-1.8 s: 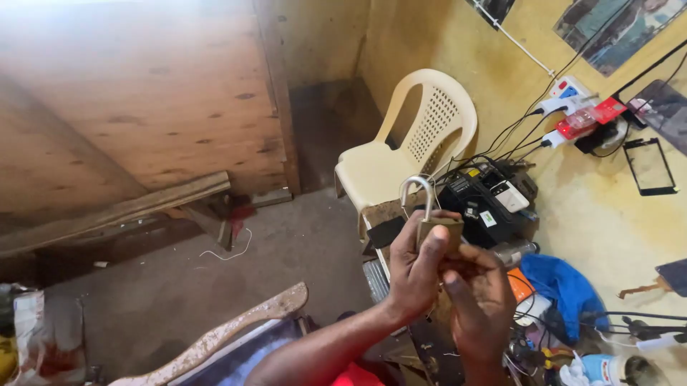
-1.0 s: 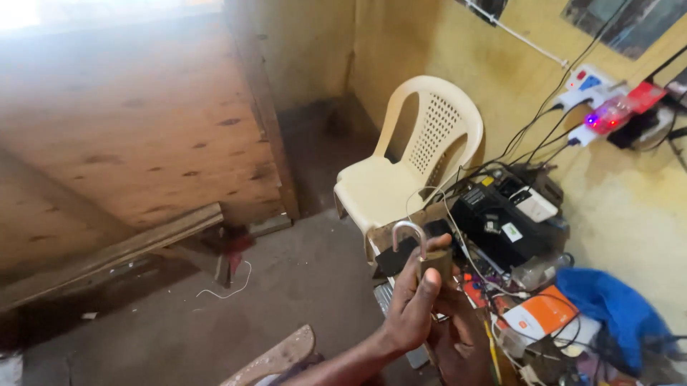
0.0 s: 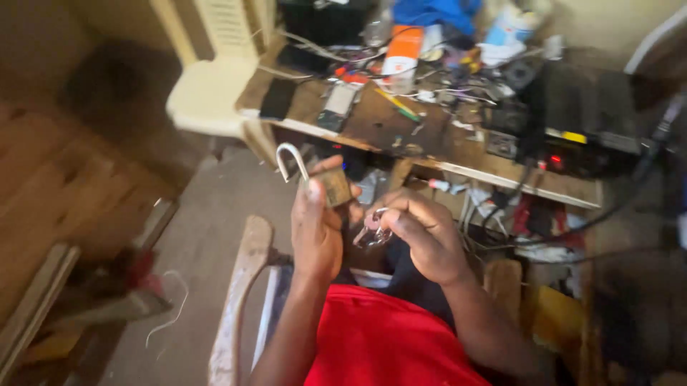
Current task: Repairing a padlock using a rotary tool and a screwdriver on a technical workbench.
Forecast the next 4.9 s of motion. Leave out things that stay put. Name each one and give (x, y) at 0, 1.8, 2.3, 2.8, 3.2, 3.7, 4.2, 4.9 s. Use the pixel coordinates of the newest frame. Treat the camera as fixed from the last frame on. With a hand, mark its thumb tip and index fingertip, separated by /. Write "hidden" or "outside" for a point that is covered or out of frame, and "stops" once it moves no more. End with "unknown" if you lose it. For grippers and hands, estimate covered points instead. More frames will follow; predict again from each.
brass padlock: (327, 184) (429, 149) (427, 158) (429, 177) (420, 209) (409, 215) (435, 126) (412, 121)
left hand: (311, 186)/(335, 161) (451, 151)/(451, 159) (445, 163)/(450, 166) (443, 177)/(451, 184) (429, 206)/(439, 217) (417, 216)/(420, 227) (397, 163)/(395, 160) (402, 156)/(398, 157)

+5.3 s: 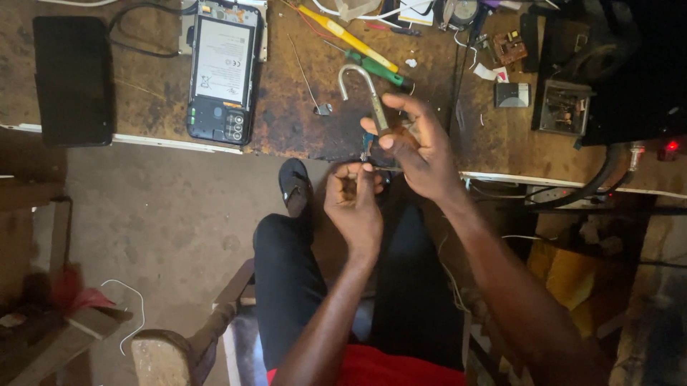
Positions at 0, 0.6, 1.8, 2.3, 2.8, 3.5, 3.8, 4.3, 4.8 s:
brass padlock: (378, 112) (376, 119) (306, 65) (327, 107) (324, 132) (323, 135) stops
small blue circuit board: (366, 146) (337, 154) (309, 168) (321, 154) (322, 163) stops
left hand: (366, 167)/(362, 167) (336, 172)/(333, 175) (311, 183)/(307, 190) (323, 170)/(318, 174) (325, 171)/(322, 177) (328, 174)/(324, 178) (330, 173)/(326, 179) (324, 175)/(322, 178) (331, 173)/(328, 180)
right hand: (386, 137)/(390, 96) (374, 147)/(388, 112) (305, 91)/(305, 69) (326, 138)/(325, 93) (326, 151)/(320, 118) (321, 154)/(320, 126) (322, 155)/(320, 132) (333, 154)/(323, 130) (328, 154)/(321, 131)

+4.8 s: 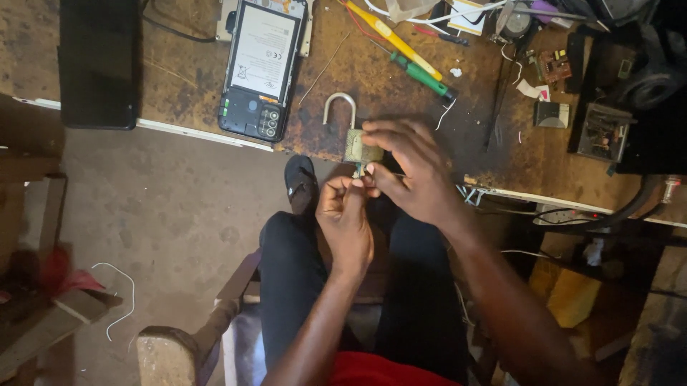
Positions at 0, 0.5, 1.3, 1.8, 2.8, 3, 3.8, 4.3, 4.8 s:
left hand: (360, 179)/(357, 185) (354, 183)/(354, 186) (358, 179)/(355, 182) (352, 181)/(352, 182) (358, 179)/(360, 183) (357, 180)/(359, 184) (351, 181)/(356, 182) (418, 227)/(423, 230) (525, 298)/(522, 304)
right hand: (366, 161)/(363, 136) (370, 164)/(367, 141) (368, 163)/(369, 137) (364, 166)/(368, 136) (367, 163)/(368, 138) (364, 165)/(368, 137) (374, 162)/(376, 136) (471, 198)/(465, 183) (685, 216)/outside

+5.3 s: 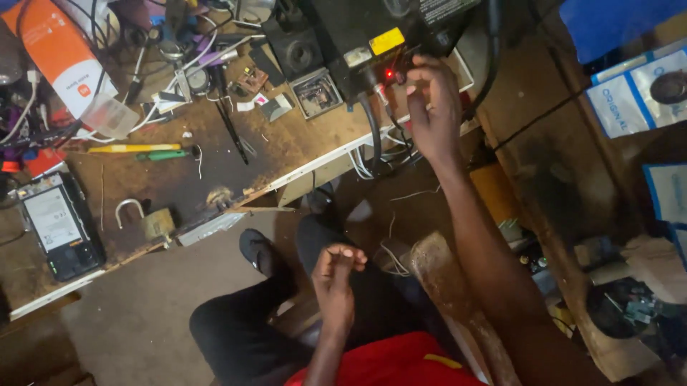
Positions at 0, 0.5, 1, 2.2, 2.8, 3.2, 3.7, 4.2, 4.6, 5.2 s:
corded hot air gun handpiece: hidden (497, 20) (363, 107) (171, 304) (217, 284) (221, 281) (237, 259) (219, 247) (220, 238) (219, 239)
black tweezers: hidden hidden hidden hidden hidden hidden (48, 128) (169, 176) (267, 215) (228, 282)
left hand: (348, 250)/(354, 255) (339, 251)/(346, 254) (328, 222)/(322, 200) (216, 284)/(208, 281) (229, 278)/(225, 271) (230, 279)/(223, 269) (241, 264)/(231, 249) (225, 250)/(212, 237) stops
right hand: (414, 86)/(411, 74) (482, 37)/(507, 15) (360, 178)/(378, 155) (430, 67)/(438, 63) (352, 108)/(349, 106) (160, 191)/(154, 190) (60, 123)/(48, 125) unknown

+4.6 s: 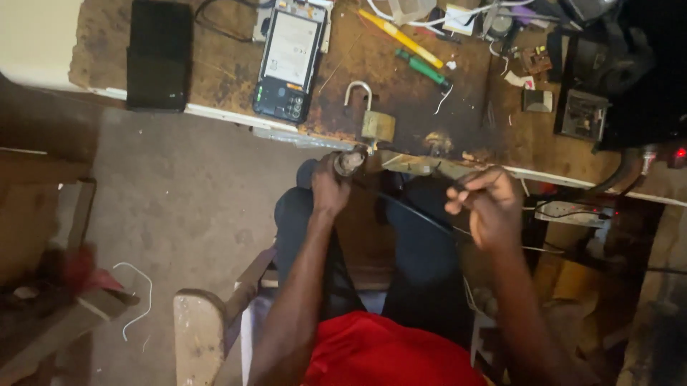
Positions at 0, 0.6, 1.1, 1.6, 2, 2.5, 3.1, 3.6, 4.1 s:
black tweezers: (455, 183) (379, 216) (370, 219) (364, 221) (357, 225) (342, 231) (310, 227) (185, 114) (210, 114)
black smartphone: (160, 56) (160, 56) (160, 56) (160, 56) (160, 56) (160, 56) (160, 56) (160, 56) (174, 77)
left hand: (346, 174)/(339, 154) (345, 173)/(342, 154) (352, 172)/(344, 155) (353, 172)/(346, 155) (352, 172)/(345, 155) (353, 170)/(345, 156) (362, 170)/(349, 154) stops
right hand: (463, 193)/(471, 183) (392, 226)/(378, 221) (372, 233)/(370, 223) (365, 233)/(362, 226) (358, 235)/(357, 230) (334, 248)/(331, 246) (289, 232)/(288, 245) (166, 127)/(154, 104) (178, 115)/(183, 116)

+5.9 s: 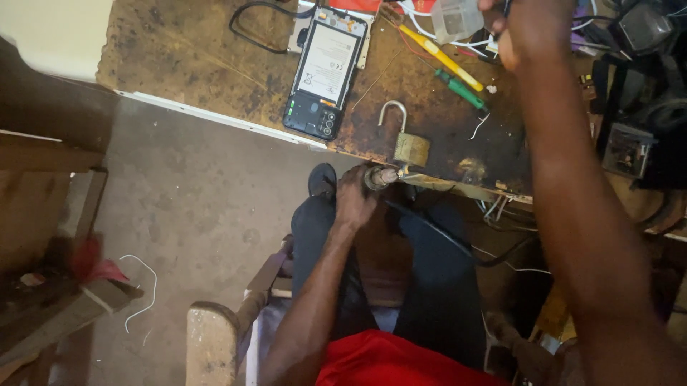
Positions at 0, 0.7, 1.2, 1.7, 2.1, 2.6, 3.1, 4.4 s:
black tweezers: (506, 9) (512, 158) stops
right hand: outside (497, 163)/(499, 147) stops

